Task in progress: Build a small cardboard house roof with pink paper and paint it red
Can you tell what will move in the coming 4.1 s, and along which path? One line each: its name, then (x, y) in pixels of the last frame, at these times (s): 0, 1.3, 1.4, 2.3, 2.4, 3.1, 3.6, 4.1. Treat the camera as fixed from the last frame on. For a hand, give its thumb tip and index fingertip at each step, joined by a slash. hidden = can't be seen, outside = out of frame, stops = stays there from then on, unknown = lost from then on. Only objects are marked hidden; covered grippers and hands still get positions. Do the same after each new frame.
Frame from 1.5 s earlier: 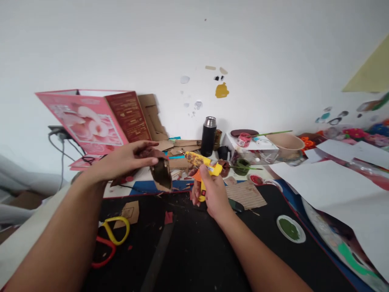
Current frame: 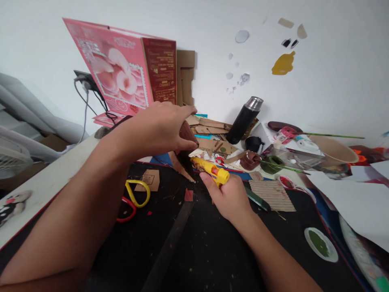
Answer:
left hand: (194, 145)/(199, 117) (192, 145)/(198, 118) (193, 146)/(199, 120) (194, 145)/(197, 116) (194, 144)/(197, 118) (195, 143)/(193, 116) stops
right hand: (202, 172)/(203, 183) (199, 174)/(201, 177) (199, 174)/(200, 177) (201, 173)/(203, 176) (201, 172)/(203, 176) (203, 171)/(204, 173) (203, 171)/(205, 173) (205, 169)/(207, 175)

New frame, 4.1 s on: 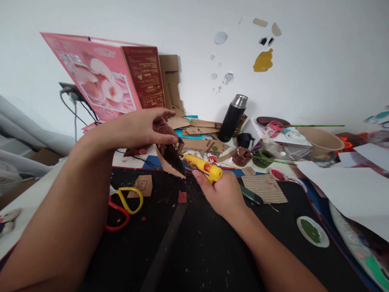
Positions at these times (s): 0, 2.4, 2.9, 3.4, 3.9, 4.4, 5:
yellow hot glue gun: (204, 168) (209, 163) stops
cardboard model with curved reddish-brown roof: (171, 151) hidden hidden (171, 155) (172, 156) (172, 158) (172, 160)
right hand: (193, 170)/(198, 175) (200, 166)/(201, 174) stops

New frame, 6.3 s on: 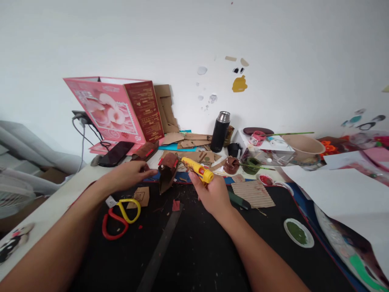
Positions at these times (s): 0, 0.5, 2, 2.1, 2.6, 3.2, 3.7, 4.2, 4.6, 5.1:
yellow hot glue gun: (198, 170) (198, 170) (196, 175) (195, 174) (194, 176) (196, 174) stops
cardboard model with curved reddish-brown roof: (168, 170) (169, 170) (160, 144) (161, 146) (166, 149) (171, 152) (172, 152) stops
left hand: (161, 170)/(148, 177) (167, 180)/(158, 185) (149, 152)/(149, 152) (149, 153)/(149, 153) (153, 158)/(151, 152) (157, 160)/(156, 156) (158, 161)/(156, 156) stops
right hand: (191, 173)/(192, 183) (191, 174)/(194, 182) (187, 178)/(190, 186) (186, 179)/(188, 185) (186, 180)/(188, 181) (188, 177)/(190, 180) (189, 176)/(193, 188) (189, 176)/(195, 190) stops

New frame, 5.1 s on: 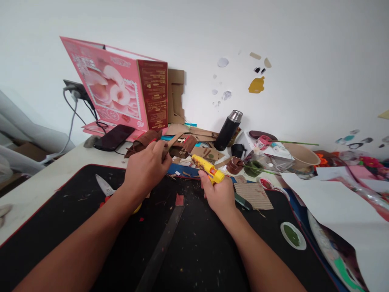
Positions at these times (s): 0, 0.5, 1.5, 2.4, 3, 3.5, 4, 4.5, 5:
left hand: (167, 153)/(165, 148) (168, 152)/(165, 147) (168, 153)/(166, 149) (169, 154)/(167, 147) (170, 154)/(168, 148) (171, 156)/(170, 148) (172, 157)/(171, 149) (173, 157)/(172, 151) (174, 158)/(173, 153)

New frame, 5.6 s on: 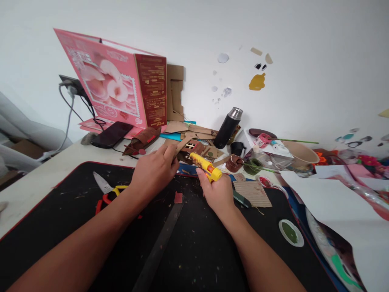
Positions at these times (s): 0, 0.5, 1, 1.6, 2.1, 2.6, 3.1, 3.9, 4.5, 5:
yellow hot glue gun: (206, 167) (205, 167) (203, 167) (201, 171) (204, 169) (205, 168) (205, 169) (204, 168) (203, 169) (199, 171)
right hand: (199, 169)/(200, 183) (198, 169)/(198, 181) (196, 170)/(195, 176) (194, 173)/(199, 175) (197, 170)/(200, 173) (198, 169)/(200, 172) (197, 169)/(200, 172) (197, 170)/(200, 172) (196, 170)/(199, 170) (192, 173)/(195, 173)

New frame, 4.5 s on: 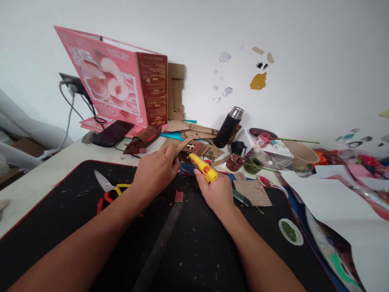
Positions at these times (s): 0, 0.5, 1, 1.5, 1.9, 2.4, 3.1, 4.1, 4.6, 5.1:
yellow hot glue gun: (204, 168) (199, 170) (204, 167) (204, 167) (203, 167) (203, 167) (202, 167) (201, 168) (199, 169) (190, 175)
cardboard model with curved reddish-brown roof: (190, 148) (187, 149) (190, 149) (191, 151) (190, 151) (191, 151) (192, 152) (192, 152) (186, 150) (158, 125)
left hand: (176, 156)/(176, 148) (173, 156)/(172, 149) (175, 157)/(174, 149) (176, 158)/(175, 149) (176, 158)/(175, 148) (176, 159)/(176, 147) (177, 160)/(177, 149) (177, 159)/(176, 149) (173, 155)/(171, 146) (147, 135)/(147, 130)
right hand: (197, 169)/(200, 168) (193, 172)/(196, 172) (197, 169)/(199, 170) (198, 168)/(199, 170) (197, 168)/(198, 170) (196, 169)/(197, 169) (194, 169)/(197, 171) (195, 170)/(197, 172) (193, 172)/(195, 175) (184, 179)/(192, 179)

